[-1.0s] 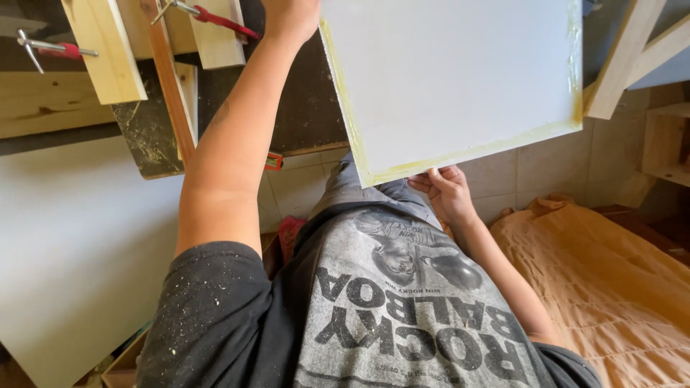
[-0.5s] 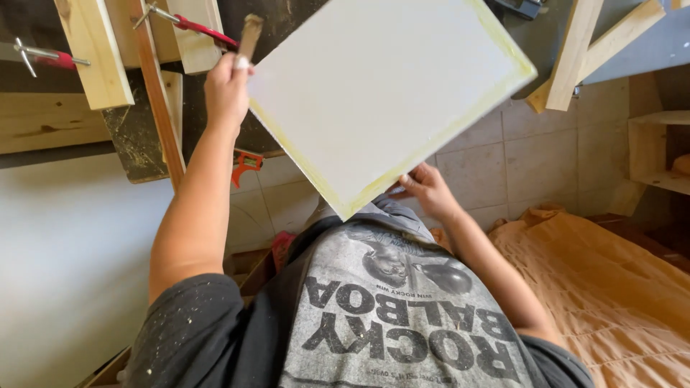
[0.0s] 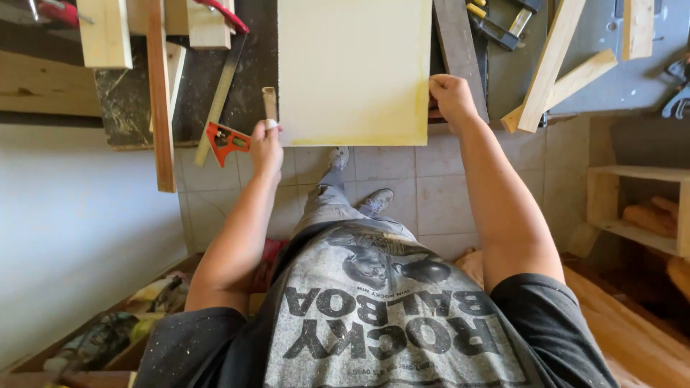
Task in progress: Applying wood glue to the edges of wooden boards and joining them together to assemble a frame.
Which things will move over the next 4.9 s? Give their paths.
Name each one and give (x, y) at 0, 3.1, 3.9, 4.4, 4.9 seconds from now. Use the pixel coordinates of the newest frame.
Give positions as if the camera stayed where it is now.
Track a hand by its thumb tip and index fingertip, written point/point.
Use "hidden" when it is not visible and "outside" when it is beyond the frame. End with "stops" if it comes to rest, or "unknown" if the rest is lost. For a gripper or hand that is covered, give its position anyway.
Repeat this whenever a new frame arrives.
small wooden glue spreader: (270, 108) (166, 153) (159, 136) (184, 150) (197, 157)
left hand: (271, 121)/(278, 128) (180, 171)/(194, 158) (166, 152)/(188, 147) (189, 170)/(209, 165) (200, 174)/(215, 165)

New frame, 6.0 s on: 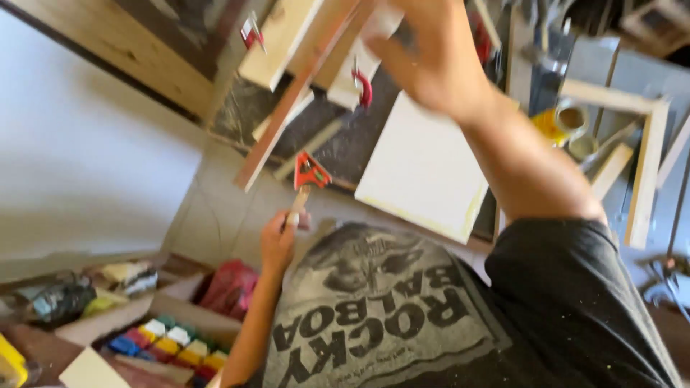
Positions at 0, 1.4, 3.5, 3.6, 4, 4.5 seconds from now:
white rectangular board: (429, 167) (429, 167) (420, 150) (421, 158) (431, 172) (446, 174)
small wooden glue spreader: (300, 202) (554, 117) hidden hidden (343, 151) (366, 134)
left hand: (294, 219)/(303, 218) (548, 102)/(550, 101) unknown

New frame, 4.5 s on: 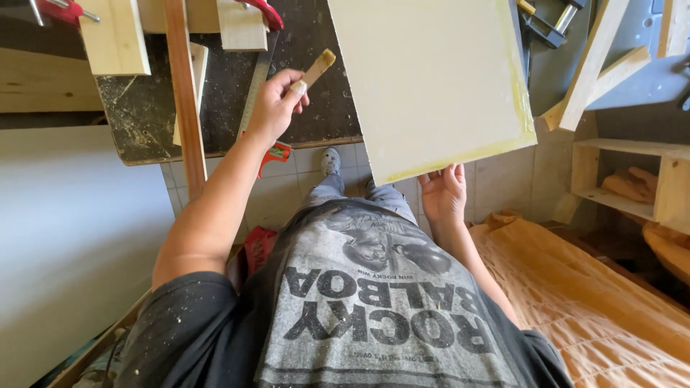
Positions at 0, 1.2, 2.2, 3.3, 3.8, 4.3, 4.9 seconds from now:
white rectangular board: (431, 65) (456, 78) (454, 83) (459, 96) (456, 84) (455, 86) (452, 106)
small wooden glue spreader: (316, 70) (328, 25) (385, 156) (388, 174) (371, 126) (329, 28) (394, 181)
left hand: (303, 85)/(311, 85) (312, 40)/(325, 23) (365, 153)/(384, 150) (366, 162)/(387, 166) (353, 118)/(374, 115) (314, 46)/(324, 22) (371, 175)/(394, 178)
right hand: (452, 163)/(454, 148) (495, 166)/(496, 153) (487, 168)/(490, 153) (487, 168)/(489, 153) (486, 168)/(488, 157) (486, 172)/(489, 159) (479, 170)/(480, 158)

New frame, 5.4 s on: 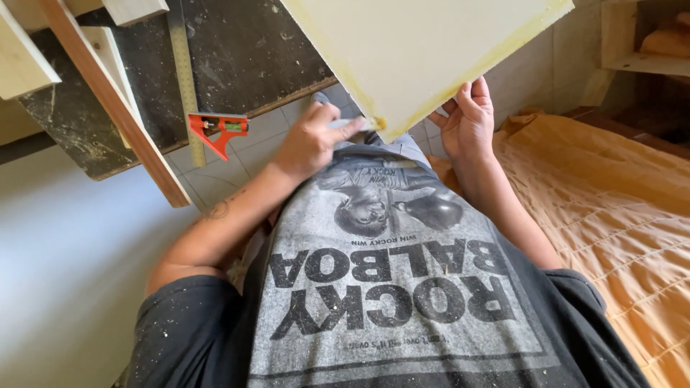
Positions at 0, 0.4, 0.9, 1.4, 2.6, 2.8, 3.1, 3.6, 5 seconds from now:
white rectangular board: (415, 19) outside outside outside outside stops
small wooden glue spreader: (361, 125) (333, 88) outside (214, 11) outside outside outside (334, 30) hidden
left hand: (338, 128)/(364, 127) (311, 95)/(330, 89) outside (215, 45)/(205, 18) (404, 17)/outside (407, 15)/outside outside (331, 55)/(327, 24) unknown
right hand: (465, 85)/(465, 67) (471, 83)/(472, 66) (464, 87)/(466, 69) (394, 95)/(396, 84) outside outside outside outside outside

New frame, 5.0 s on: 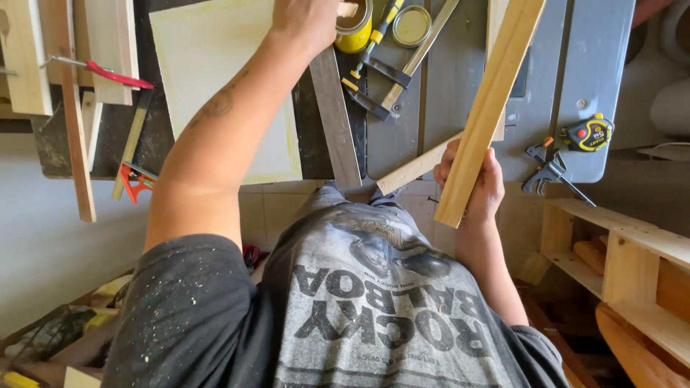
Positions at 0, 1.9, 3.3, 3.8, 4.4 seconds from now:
long pine strip: (493, 97) (423, 66) (349, 74) (355, 72) (344, 69)
right hand: (494, 150)/(463, 131) (437, 129)/(407, 135) (405, 152)/(377, 168) (409, 151)/(382, 156) (403, 149)/(381, 151)

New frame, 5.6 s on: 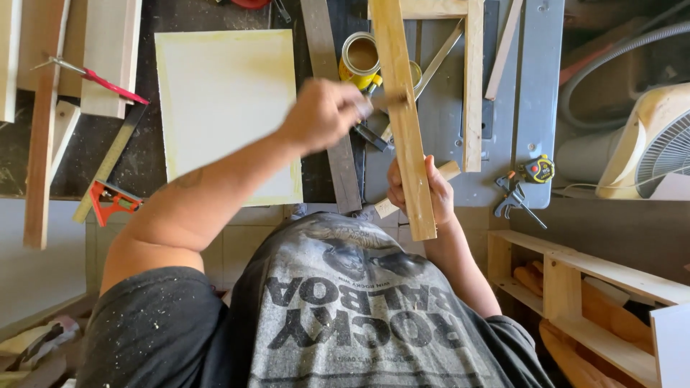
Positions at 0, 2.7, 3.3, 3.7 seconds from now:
small wooden glue spreader: (383, 102) (385, 27) (394, 136) (405, 167)
long pine strip: (401, 108) (417, 103) (414, 105) (407, 112)
left hand: (364, 109)/(364, 119) (401, 58)/(404, 51) (374, 132)/(387, 128) (381, 162)/(395, 162)
right hand: (429, 157)/(396, 173) (434, 149)/(408, 159) (436, 148)/(406, 162) (429, 154)/(399, 170)

